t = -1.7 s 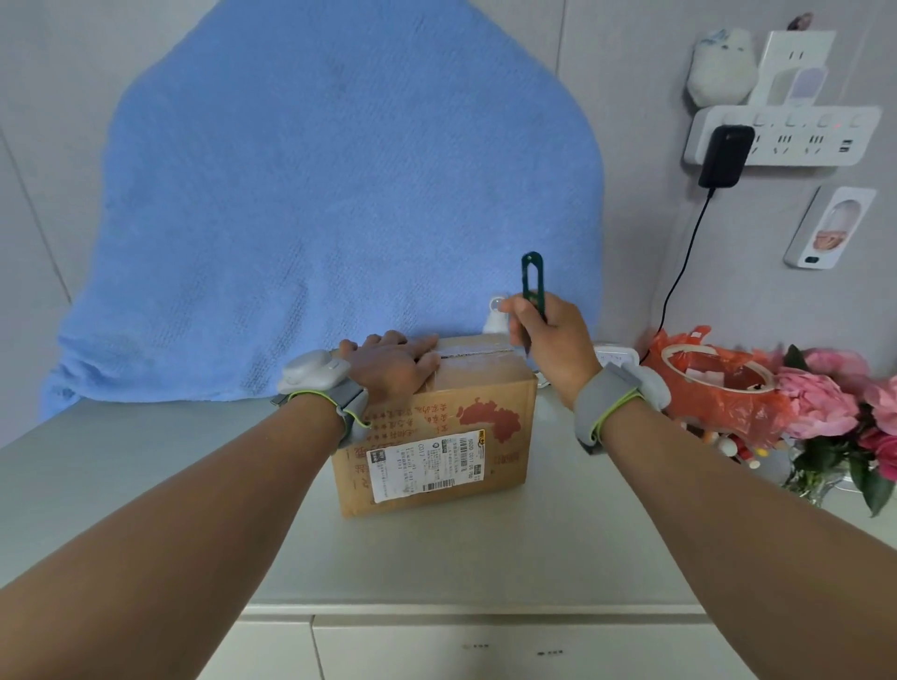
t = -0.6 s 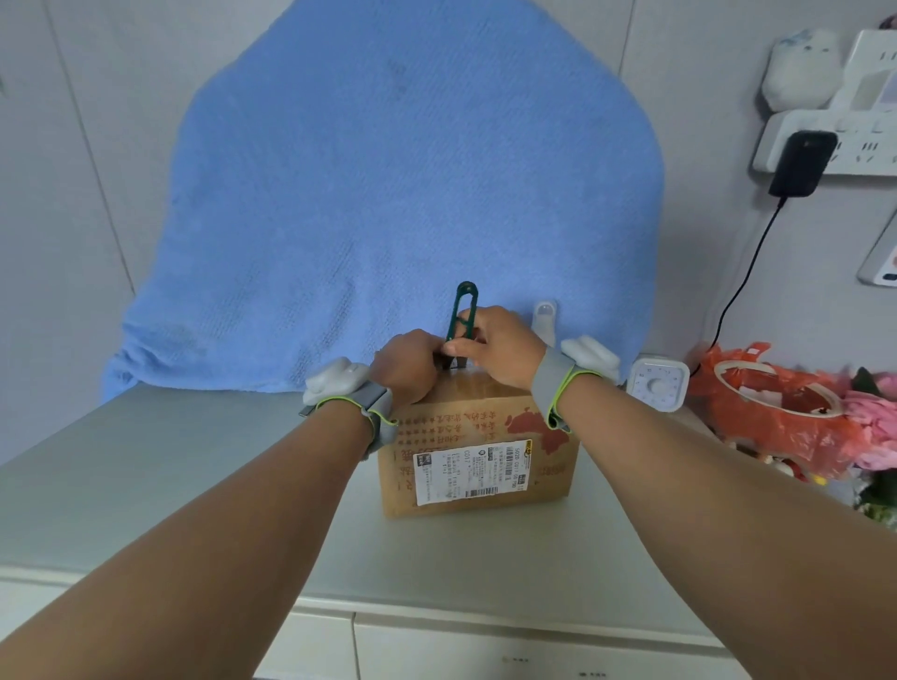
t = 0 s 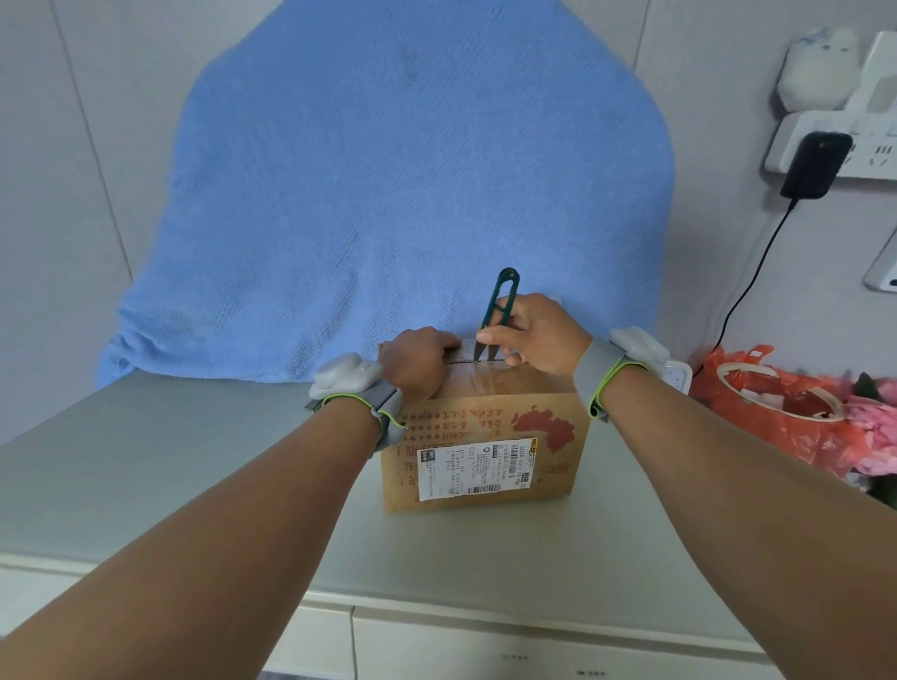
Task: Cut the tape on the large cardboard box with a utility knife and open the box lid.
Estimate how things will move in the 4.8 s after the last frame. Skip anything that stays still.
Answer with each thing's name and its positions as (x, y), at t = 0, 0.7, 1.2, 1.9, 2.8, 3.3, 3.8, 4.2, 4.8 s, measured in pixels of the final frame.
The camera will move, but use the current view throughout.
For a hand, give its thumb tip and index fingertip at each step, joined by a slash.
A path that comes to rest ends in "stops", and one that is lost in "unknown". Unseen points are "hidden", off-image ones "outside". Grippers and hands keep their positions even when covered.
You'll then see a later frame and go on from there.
dark green thread snips: (496, 314) (563, 313) (570, 314) (467, 309) (634, 347) (647, 508) stops
left hand: (438, 347)/(462, 338) (429, 360)/(469, 334) (430, 357)/(468, 333) (422, 342)/(443, 330) (423, 360)/(455, 341) (425, 368)/(453, 339) (441, 358)/(455, 338) (479, 347)/(456, 343) (474, 323)/(458, 344)
right hand: (476, 333)/(486, 336) (539, 328)/(549, 326) (554, 331)/(560, 323) (449, 328)/(457, 327) (616, 357)/(623, 359) (687, 470)/(632, 456) (523, 351)/(521, 323) (527, 355)/(536, 331) (529, 325)/(541, 331)

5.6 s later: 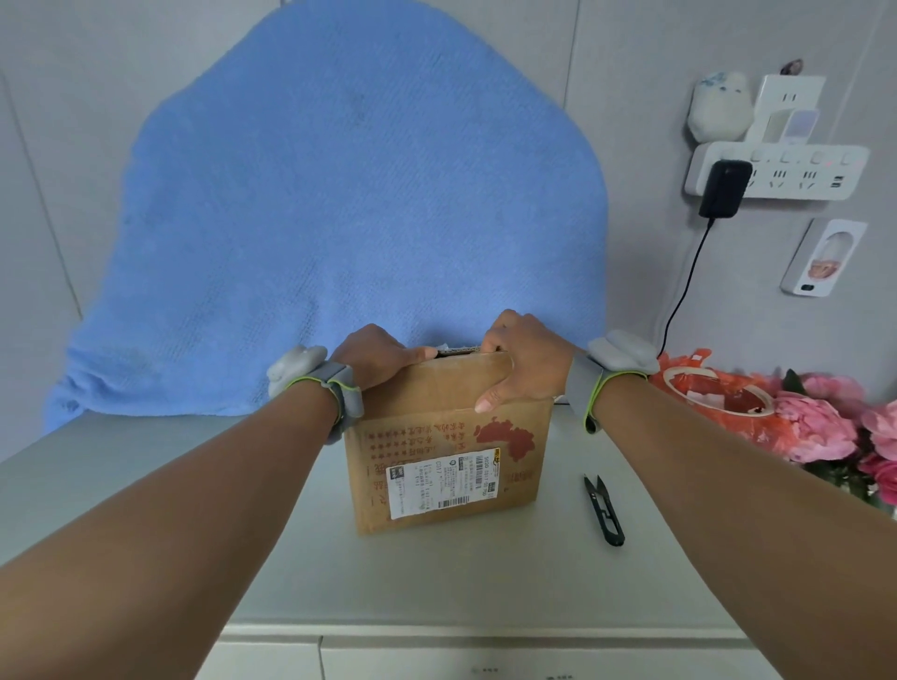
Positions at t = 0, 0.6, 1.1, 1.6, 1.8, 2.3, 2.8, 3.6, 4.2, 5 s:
brown cardboard box: (448, 443) (452, 442) (439, 446) stops
left hand: (435, 346)/(407, 371) (366, 356)/(376, 348) (360, 361)/(369, 365) (349, 373)/(367, 366) (353, 365)/(372, 373) (352, 360)/(364, 374) (343, 357)/(365, 359) (340, 369)/(343, 379) (322, 346)/(340, 363) (342, 338)/(349, 360)
right hand: (470, 408)/(484, 362) (469, 413)/(487, 365) (425, 430)/(428, 376) (385, 423)/(387, 375) (384, 424)/(378, 376) (383, 423)/(384, 367) (385, 426)/(384, 375) (382, 423)/(385, 375) (378, 429)/(390, 367) (384, 428)/(395, 371)

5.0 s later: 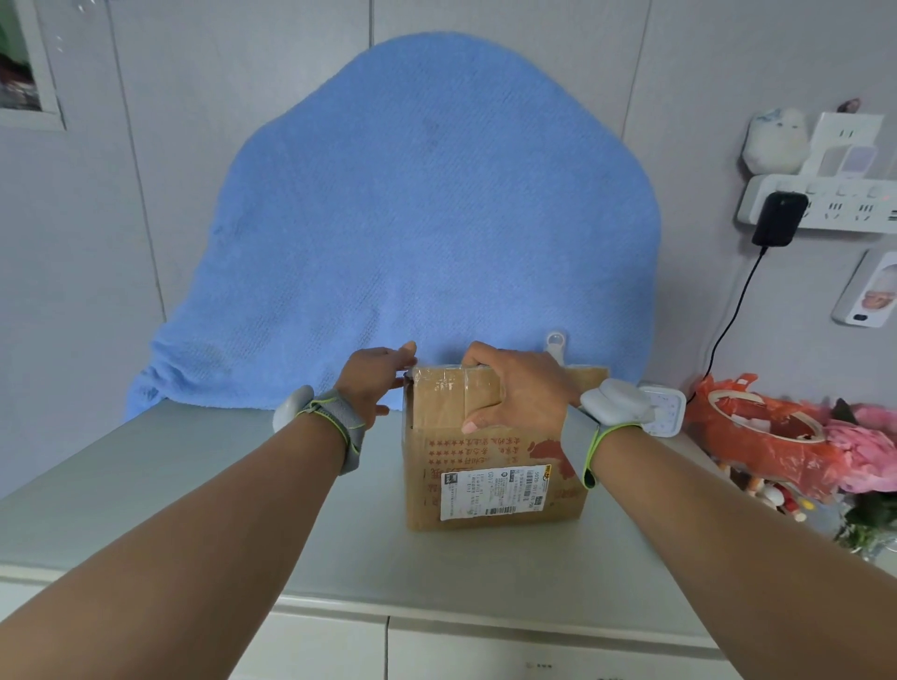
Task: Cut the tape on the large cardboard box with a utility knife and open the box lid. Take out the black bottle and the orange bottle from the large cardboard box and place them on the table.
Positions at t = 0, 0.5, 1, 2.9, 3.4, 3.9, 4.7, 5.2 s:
brown cardboard box: (498, 447) (500, 450) (497, 446) (527, 434) (515, 438) (511, 442) (519, 475) (520, 490)
left hand: (416, 343)/(420, 364) (418, 351)/(415, 357) (454, 395)/(402, 368) (458, 385)/(431, 355) (445, 368)/(428, 349) (378, 358)/(367, 334) (429, 387)/(442, 352) (427, 388)/(442, 371)
right hand: (456, 427)/(467, 376) (462, 426)/(468, 377) (467, 458)/(480, 449) (623, 409)/(688, 394) (600, 425)/(617, 443) (608, 435)/(615, 448) (619, 461)/(628, 462) (586, 472)/(598, 441)

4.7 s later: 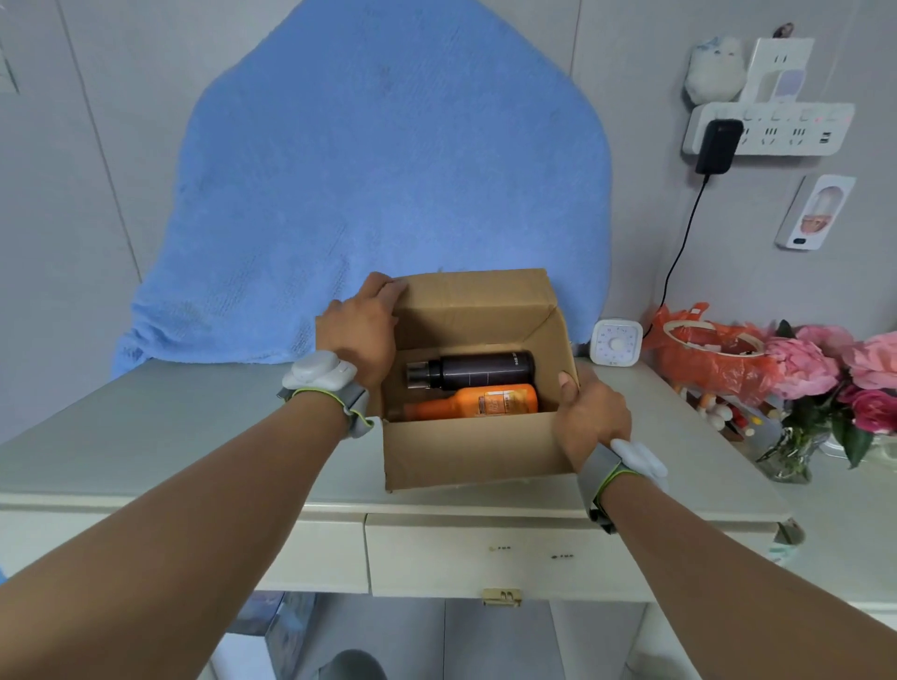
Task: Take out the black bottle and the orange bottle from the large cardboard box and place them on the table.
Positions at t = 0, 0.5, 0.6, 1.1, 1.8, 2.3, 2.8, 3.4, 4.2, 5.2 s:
brown cardboard box: (474, 386) (475, 397) (474, 397) (477, 400) (455, 376) (350, 371) (344, 348) stops
black spray bottle: (474, 370) (474, 370) (474, 370) (461, 373) (444, 339) (409, 252) (439, 211) (497, 218) (548, 249) (540, 277)
left hand: (389, 314)/(400, 283) (388, 314)/(402, 301) (390, 316)/(403, 302) (391, 321)/(406, 304) (365, 308)/(382, 300) (256, 321)/(260, 322) (410, 196)/(428, 237) (489, 221)/(507, 244) (535, 270)/(557, 274) (524, 258)/(547, 293)
right hand: (567, 373)/(578, 377) (535, 381)/(544, 353) (500, 377)/(500, 352) (474, 393)/(474, 359) (455, 367)/(454, 321) (384, 274)/(410, 240) (434, 213)/(431, 209) (494, 241)/(477, 209) (564, 197)/(501, 218) (532, 233)/(508, 267)

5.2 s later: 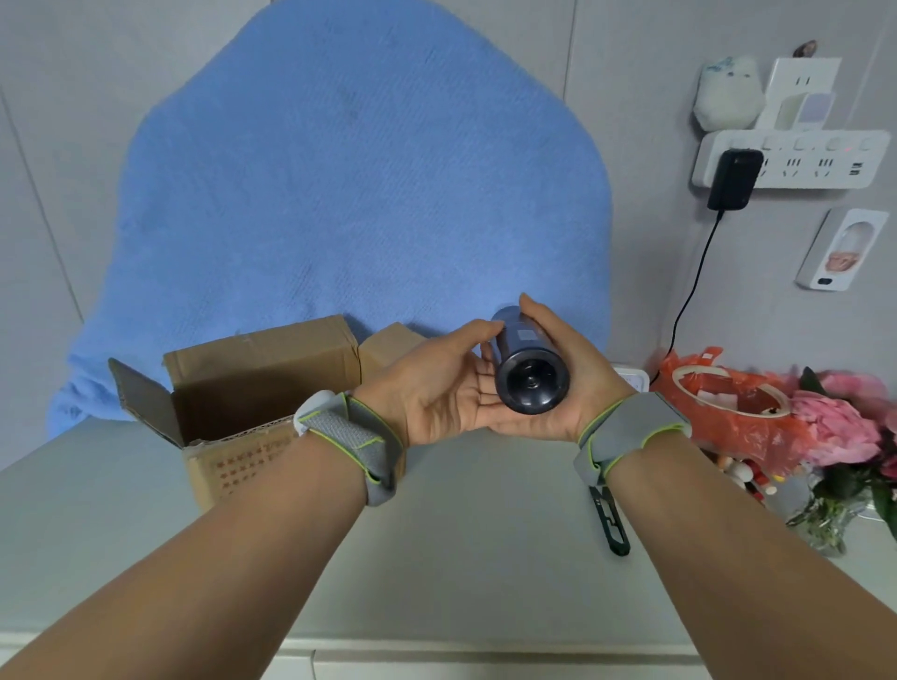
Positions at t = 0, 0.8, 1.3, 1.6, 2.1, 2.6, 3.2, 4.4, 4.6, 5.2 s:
brown cardboard box: (273, 421) (273, 421) (273, 421) (273, 421) (273, 421) (273, 421) (273, 421) (296, 449) (293, 465) (299, 482)
black spray bottle: (527, 365) (523, 333) (530, 420) (499, 398) (474, 370) (461, 354) stops
orange bottle: (415, 491) (415, 491) (415, 491) (415, 491) (415, 491) (415, 491) (415, 491) (415, 491) (415, 491) (383, 441)
left hand: (508, 330)/(538, 371) (536, 375)/(511, 346) (529, 462)/(517, 424) (508, 440)/(492, 419) (481, 410)/(461, 390) (483, 420)/(456, 410) (491, 423)/(482, 399) (218, 402)/(222, 353) (204, 382)/(220, 359) (187, 408)/(225, 372)
right hand: (518, 298)/(489, 340) (554, 296)/(485, 309) (497, 438)/(502, 435) (482, 427)/(493, 417) (502, 437)/(504, 432) (504, 441)/(504, 433) (485, 451)/(479, 444) (344, 480)/(340, 458) (345, 492)/(340, 469) unknown

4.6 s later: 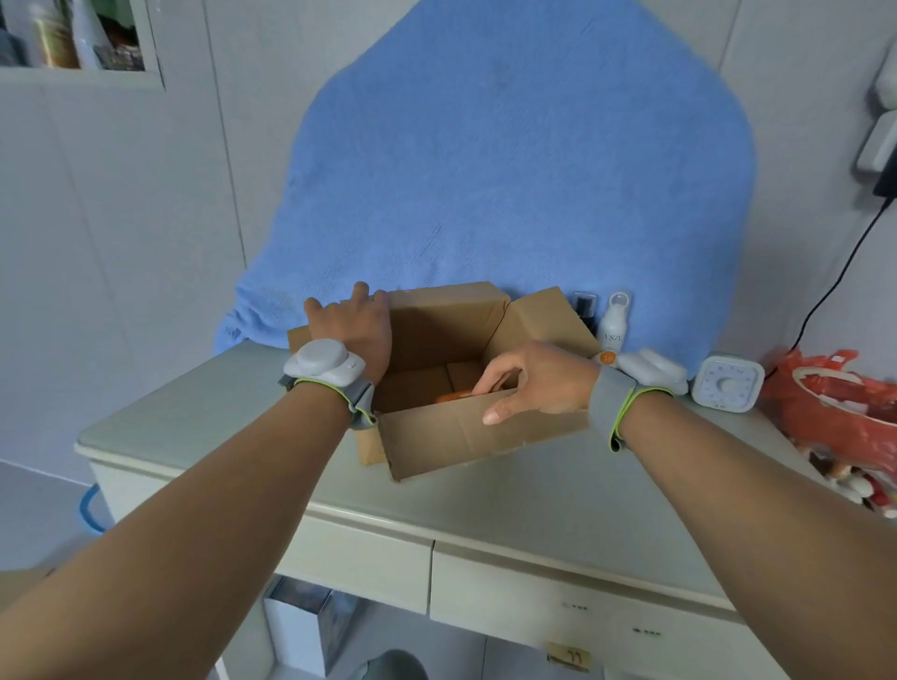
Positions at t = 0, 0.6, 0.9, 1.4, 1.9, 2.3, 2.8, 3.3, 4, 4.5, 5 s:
brown cardboard box: (442, 386) (450, 399) (457, 409) (432, 375) (443, 355) stops
orange bottle: (460, 397) (466, 366) (469, 351) (474, 327) (524, 247) (564, 282) (590, 308) (620, 317) (660, 297) (632, 324) (622, 358)
left hand: (370, 312)/(377, 296) (358, 330)/(384, 306) (363, 327)/(389, 297) (358, 315)/(364, 308) (446, 234)/(447, 239) (554, 213)/(597, 217) (592, 246)/(630, 236) (640, 243)/(631, 253) (705, 270)/(663, 276) (620, 274)/(673, 317) (643, 360)/(622, 362)

